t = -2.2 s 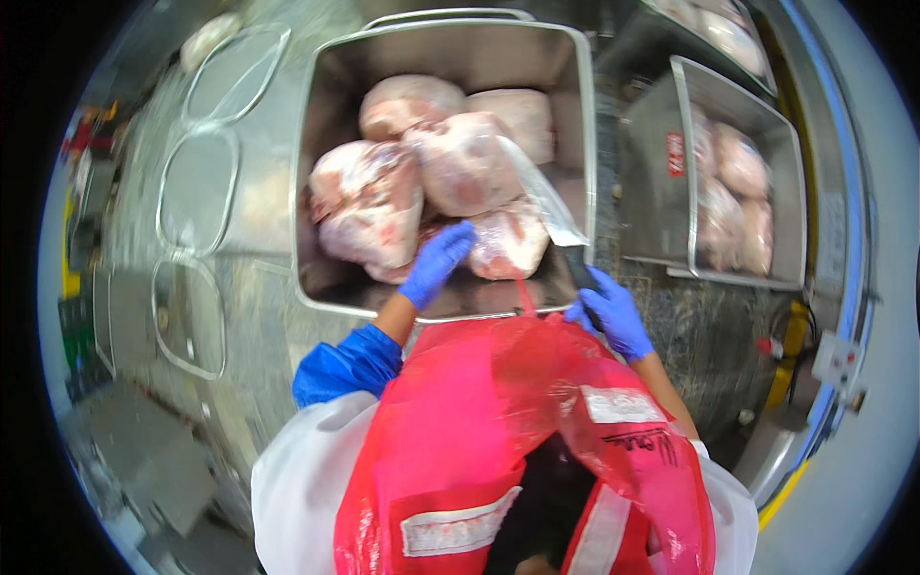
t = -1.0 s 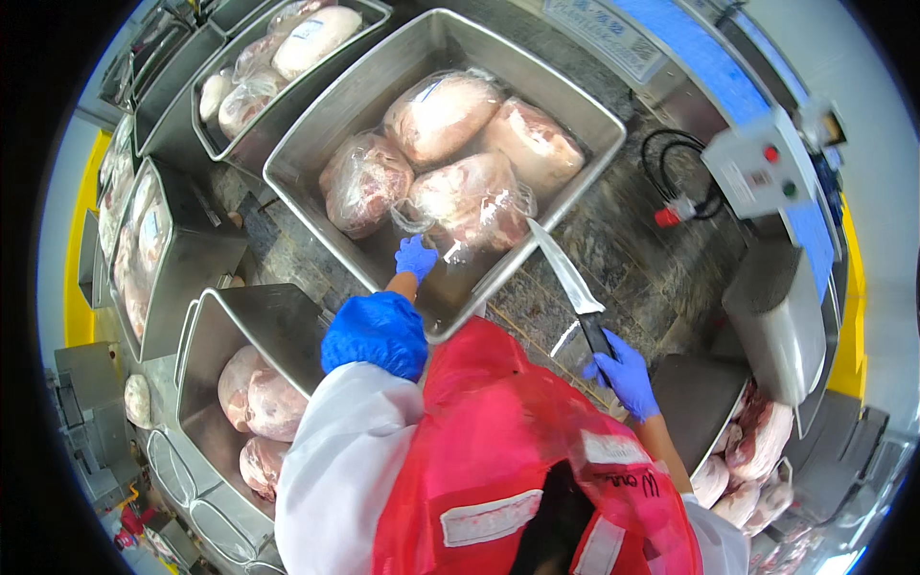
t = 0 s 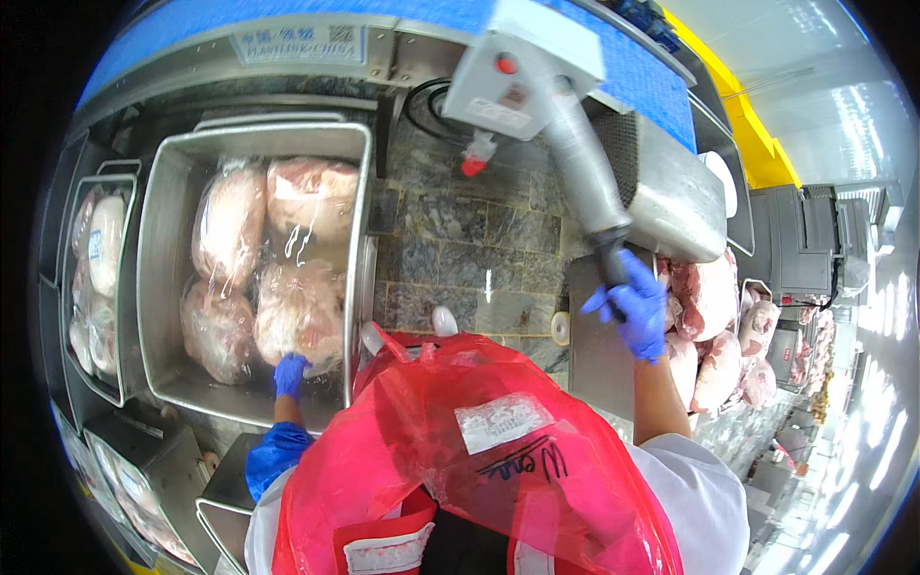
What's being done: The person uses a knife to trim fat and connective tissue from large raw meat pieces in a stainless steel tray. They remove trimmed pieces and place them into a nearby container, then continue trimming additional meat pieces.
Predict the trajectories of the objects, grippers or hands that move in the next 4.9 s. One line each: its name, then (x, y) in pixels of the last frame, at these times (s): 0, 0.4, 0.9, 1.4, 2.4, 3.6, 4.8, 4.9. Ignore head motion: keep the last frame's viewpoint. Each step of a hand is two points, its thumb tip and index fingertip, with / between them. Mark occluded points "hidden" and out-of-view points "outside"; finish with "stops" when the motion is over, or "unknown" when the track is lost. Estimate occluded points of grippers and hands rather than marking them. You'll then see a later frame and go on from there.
black-handled knife: (584, 170) (659, 164) (681, 190) hidden hidden hidden hidden hidden
large raw pork piece: (300, 313) (282, 329) (289, 338) (264, 350) (244, 375) outside (365, 553) (362, 550)
clear plastic meat wrap: (300, 316) (283, 332) (291, 341) (264, 351) (236, 379) outside (365, 555) (362, 551)
left hand: (299, 363)/(300, 362) (293, 375)/(295, 375) (324, 365)/(318, 367) (300, 373)/(300, 380) (271, 432)/(270, 437) outside (376, 543)/(378, 544) (374, 540)/(375, 541)
right hand: (608, 287)/(603, 247) (663, 197)/(664, 188) (718, 155)/(727, 150) (299, 298)/(280, 293) (270, 263)/(271, 266) (306, 557)/(307, 557) (335, 545)/(337, 548) (338, 543)/(340, 545)

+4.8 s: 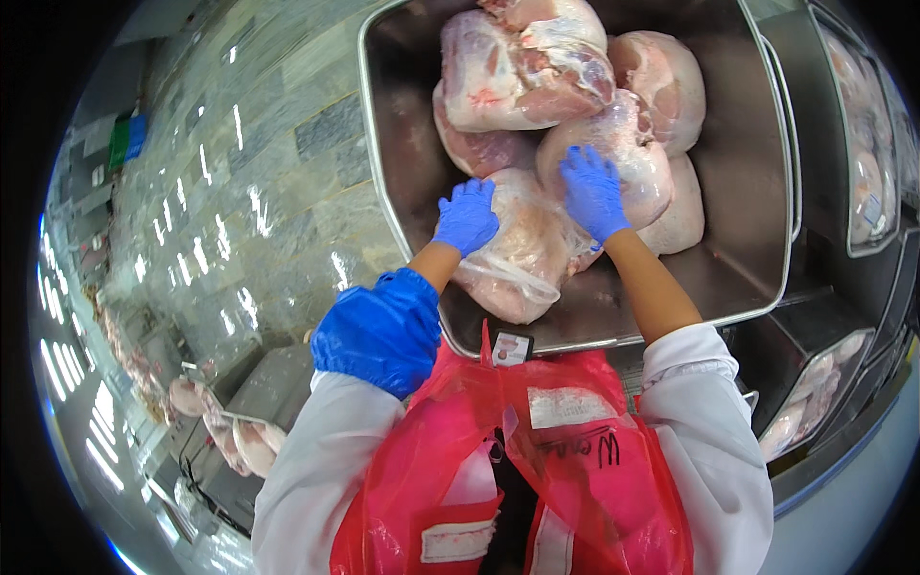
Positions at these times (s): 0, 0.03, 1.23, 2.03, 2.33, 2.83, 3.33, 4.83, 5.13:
large raw pork piece: (510, 244) (516, 243) (497, 235) (506, 238) (506, 232) (507, 242) (501, 238) (529, 220) (522, 230)
clear plastic meat wrap: (510, 256) (516, 254) (515, 250) (530, 248) (517, 254) (489, 280) (465, 293) (541, 231) (513, 268)
left hand: (490, 209)/(487, 193) (494, 208)/(492, 193) (563, 252)/(563, 256) (496, 266)/(512, 238) (478, 285)/(485, 283) (440, 281)/(445, 276) (414, 297)/(419, 302) (540, 278)/(538, 274) (483, 310)/(480, 283)
right hand: (568, 176)/(565, 159) (563, 174)/(559, 159) (551, 215)/(550, 198) (580, 197)/(586, 178) (499, 317)/(499, 287) (494, 325)/(504, 309) (476, 296)/(475, 282) (527, 294)/(532, 267) (510, 298)/(512, 294)

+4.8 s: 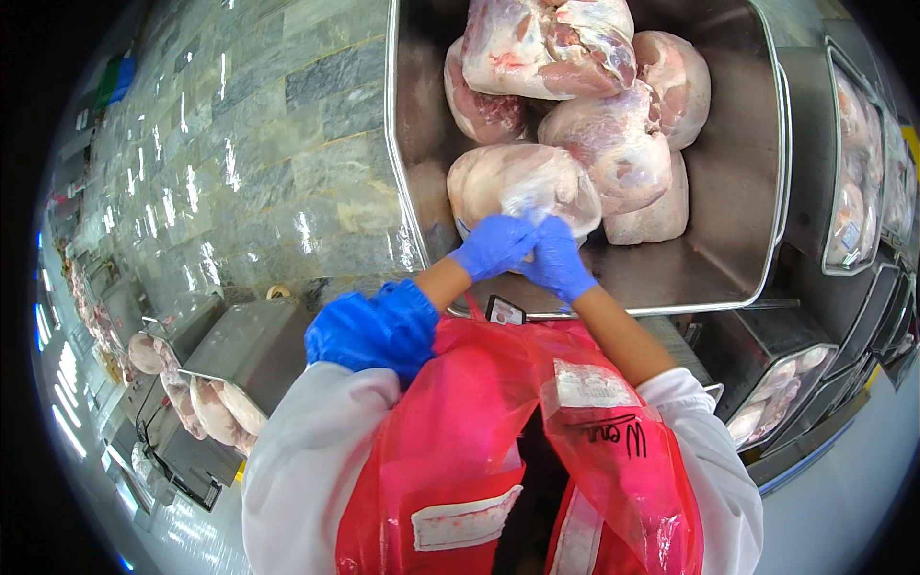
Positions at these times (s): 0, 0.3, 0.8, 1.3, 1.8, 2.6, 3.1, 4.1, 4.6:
large raw pork piece: (520, 187) (510, 198) (502, 185) (482, 206) (486, 184) (529, 211) stops
clear plastic meat wrap: (535, 198) (501, 233) (587, 220) (568, 202) (568, 151) (541, 120) (426, 177) (505, 262) (479, 271)
left hand: (530, 244)/(526, 241) (471, 271)/(469, 244) (525, 230)/(516, 196) (549, 232)/(547, 236) (638, 170)/(627, 165) (533, 161)/(528, 136) (451, 173)/(421, 97) (474, 242)/(514, 183) (469, 281)/(472, 266)
right hand: (515, 260)/(521, 233) (496, 263)/(497, 260) (650, 232)/(639, 221) (577, 239)/(583, 197) (578, 196)/(579, 178) (536, 148)/(531, 106) (401, 151)/(393, 149) (565, 299)/(547, 267) (512, 275)/(509, 237)

